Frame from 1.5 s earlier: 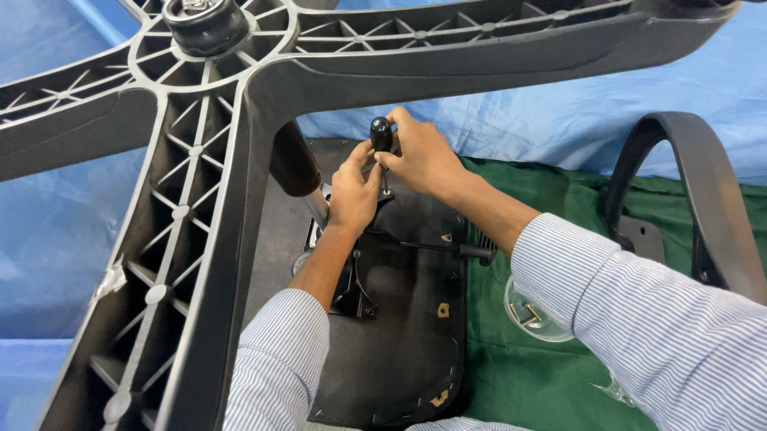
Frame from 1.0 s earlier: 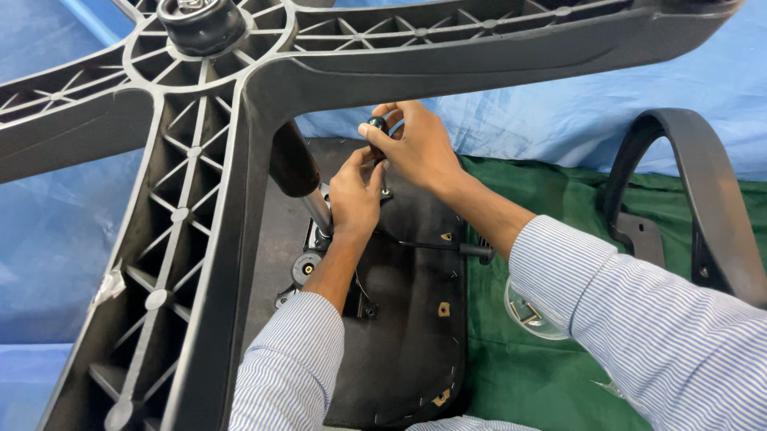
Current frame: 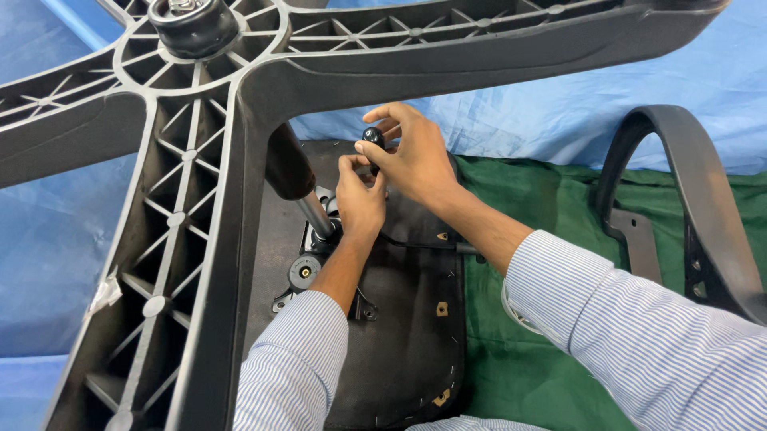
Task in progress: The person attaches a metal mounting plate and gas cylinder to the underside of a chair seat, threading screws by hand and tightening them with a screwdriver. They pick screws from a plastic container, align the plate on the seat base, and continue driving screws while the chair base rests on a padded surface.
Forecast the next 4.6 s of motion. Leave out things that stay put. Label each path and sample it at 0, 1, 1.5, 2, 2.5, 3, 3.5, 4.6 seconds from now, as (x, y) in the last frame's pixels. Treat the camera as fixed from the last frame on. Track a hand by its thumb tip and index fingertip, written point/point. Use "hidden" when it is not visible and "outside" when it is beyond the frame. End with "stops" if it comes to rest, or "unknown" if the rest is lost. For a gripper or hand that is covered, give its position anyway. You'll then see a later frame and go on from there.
left hand: (388, 166)/(370, 167) (388, 176)/(373, 169) (374, 202)/(376, 196) (382, 198)/(378, 186) (377, 181)/(374, 161) (394, 129)/(398, 125) (357, 126)/(378, 132) (394, 137)/(382, 134)
right hand: (360, 148)/(371, 122) (361, 155)/(373, 142) (374, 155)/(367, 138) (386, 170)/(365, 155) (378, 165)/(386, 121) (384, 168)/(384, 142) (388, 217)/(394, 208) (387, 216)/(396, 220)

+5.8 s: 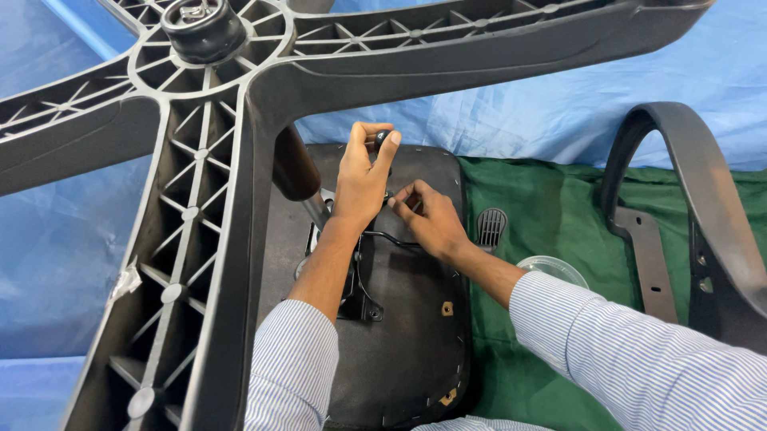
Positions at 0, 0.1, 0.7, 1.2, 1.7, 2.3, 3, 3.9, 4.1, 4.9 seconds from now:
black-handled screwdriver: (382, 152) (382, 152) (378, 151) (378, 164) (371, 167) (372, 166) (378, 166) stops
left hand: (397, 135)/(390, 131) (399, 137)/(386, 134) (400, 146)/(373, 136) (392, 203)/(373, 182) (374, 203)/(373, 195) (370, 205)/(373, 198) (372, 208)/(375, 191) (367, 206)/(374, 192) stops
right hand: (394, 202)/(402, 204) (397, 201)/(404, 204) (374, 143)/(391, 133) (373, 148)/(388, 148) (364, 159)/(373, 154) (378, 161)/(368, 164) (374, 159)/(381, 147) (365, 157)/(379, 148) (373, 161)/(369, 139) (364, 157)/(387, 151)

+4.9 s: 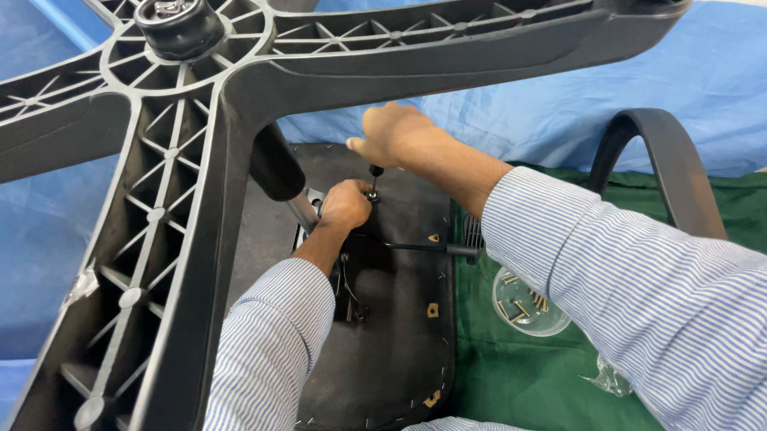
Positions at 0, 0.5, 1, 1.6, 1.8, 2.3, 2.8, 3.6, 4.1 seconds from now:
black-handled screwdriver: (376, 164) (378, 162) (394, 163) (376, 165) (374, 162) (370, 158) (374, 161) (384, 154) (378, 149)
left hand: (362, 201)/(370, 189) (365, 205)/(366, 194) (374, 196)/(372, 192) (372, 193)/(368, 189) (371, 194)/(366, 190) (373, 192)/(368, 187) (369, 195)/(369, 186) (381, 178)/(376, 173) (383, 177)/(376, 178)
right hand: (360, 152)/(383, 147) (390, 157)/(374, 143) (412, 160)/(390, 152) (374, 156)/(374, 135) (380, 157)/(366, 137) (381, 161)/(367, 137) (383, 158)/(367, 142) (390, 160)/(369, 107) (356, 140)/(377, 133)

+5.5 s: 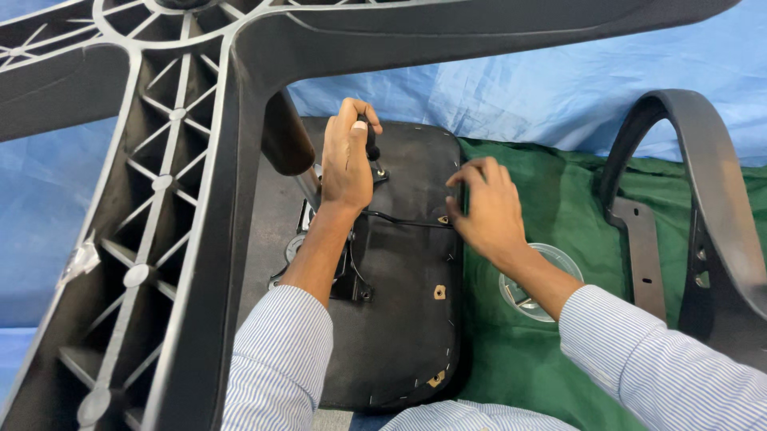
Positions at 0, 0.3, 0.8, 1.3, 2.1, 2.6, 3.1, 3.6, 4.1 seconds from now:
black-handled screwdriver: (372, 142) (370, 142) (386, 141) (410, 135) (391, 127) (388, 125) (401, 147) (373, 142) (371, 138)
left hand: (359, 123)/(376, 127) (362, 118)/(375, 120) (397, 126)/(402, 132) (430, 122)/(420, 126) (405, 115)/(398, 105) (406, 165)/(387, 137) (382, 180)/(383, 169) (379, 176)/(378, 172) (381, 179)/(374, 171)
right hand: (454, 202)/(456, 184) (460, 199)/(478, 202) (477, 186)/(479, 204) (478, 182)/(479, 200) (420, 110)/(429, 94) (391, 111)/(383, 82) (398, 133)/(417, 125) (380, 142)/(364, 136) (368, 140)/(366, 121)

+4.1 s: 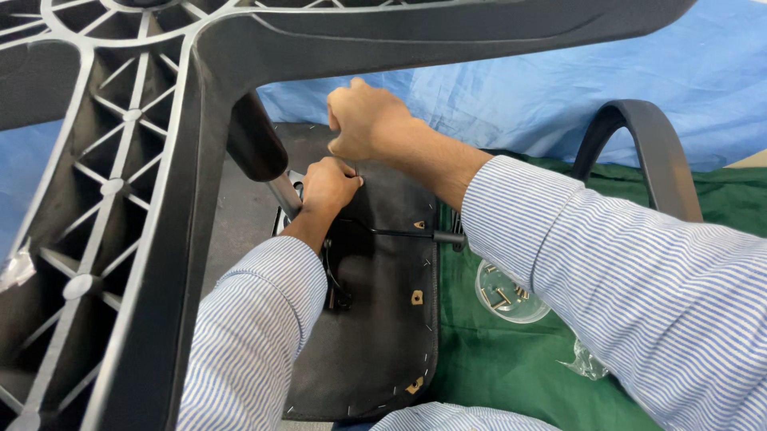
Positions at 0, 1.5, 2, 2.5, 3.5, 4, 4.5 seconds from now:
black-handled screwdriver: (348, 141) (367, 135) (373, 139) (357, 137) (368, 134) (371, 135) (365, 140)
left hand: (360, 182)/(353, 174) (365, 165)/(359, 159) (370, 165)/(362, 161) (377, 165)/(362, 161) (364, 171)/(363, 169) (367, 170)/(363, 164) (369, 171)/(361, 171)
right hand: (344, 143)/(342, 124) (354, 151)/(372, 132) (353, 138)/(370, 131) (342, 134)/(365, 103) (363, 122)/(362, 99) (368, 124)/(361, 96) (357, 118)/(363, 108)

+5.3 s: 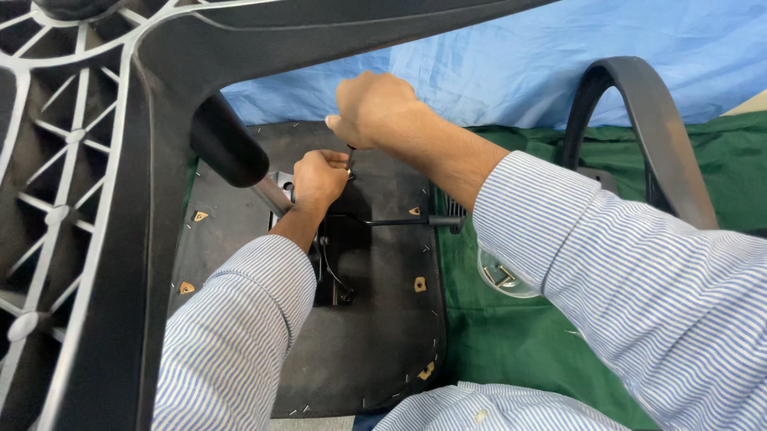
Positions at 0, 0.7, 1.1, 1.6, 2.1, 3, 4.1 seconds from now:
black-handled screwdriver: (351, 139) (347, 129) (360, 128) (349, 118) (355, 118) (353, 119) (342, 127)
left hand: (339, 172)/(344, 162) (354, 161)/(356, 149) (360, 153)/(350, 150) (355, 155)/(351, 149) (326, 160)/(344, 148) (320, 147)/(339, 143) (330, 156)/(345, 143)
right hand: (342, 124)/(365, 123) (357, 122)/(337, 113) (328, 88)/(356, 70) (328, 102)/(342, 84) (354, 102)/(342, 74) (356, 105)/(346, 88) (324, 108)/(331, 95)

